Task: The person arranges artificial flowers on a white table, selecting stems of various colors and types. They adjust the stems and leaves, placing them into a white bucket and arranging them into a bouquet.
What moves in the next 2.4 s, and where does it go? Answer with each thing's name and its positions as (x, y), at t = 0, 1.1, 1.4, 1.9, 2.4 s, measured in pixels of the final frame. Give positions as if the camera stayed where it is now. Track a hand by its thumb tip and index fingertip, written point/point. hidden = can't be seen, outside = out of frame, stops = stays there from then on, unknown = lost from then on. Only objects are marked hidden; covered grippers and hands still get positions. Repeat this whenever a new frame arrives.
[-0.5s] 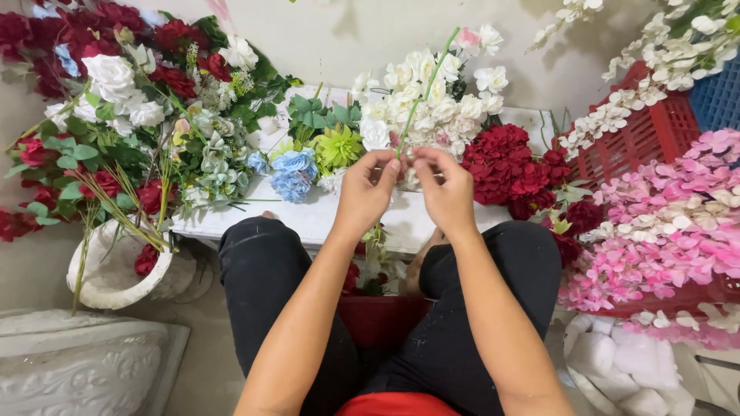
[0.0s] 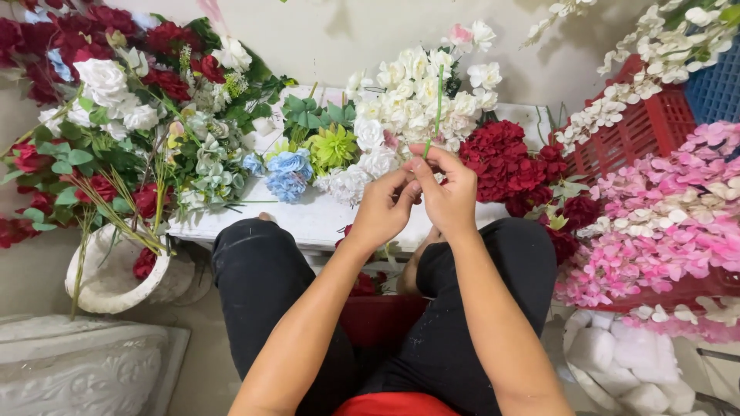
long green stem with red flowers: (416, 173) (420, 175) (384, 191) (403, 205) (455, 178)
left hand: (418, 181)/(423, 186) (412, 178)/(421, 186) (393, 146)/(403, 148) (417, 137)/(419, 129) (443, 194)/(444, 189)
right hand: (414, 160)/(412, 148) (420, 150)/(416, 140) (395, 225)/(390, 204) (413, 228)/(400, 227) (462, 184)/(460, 175)

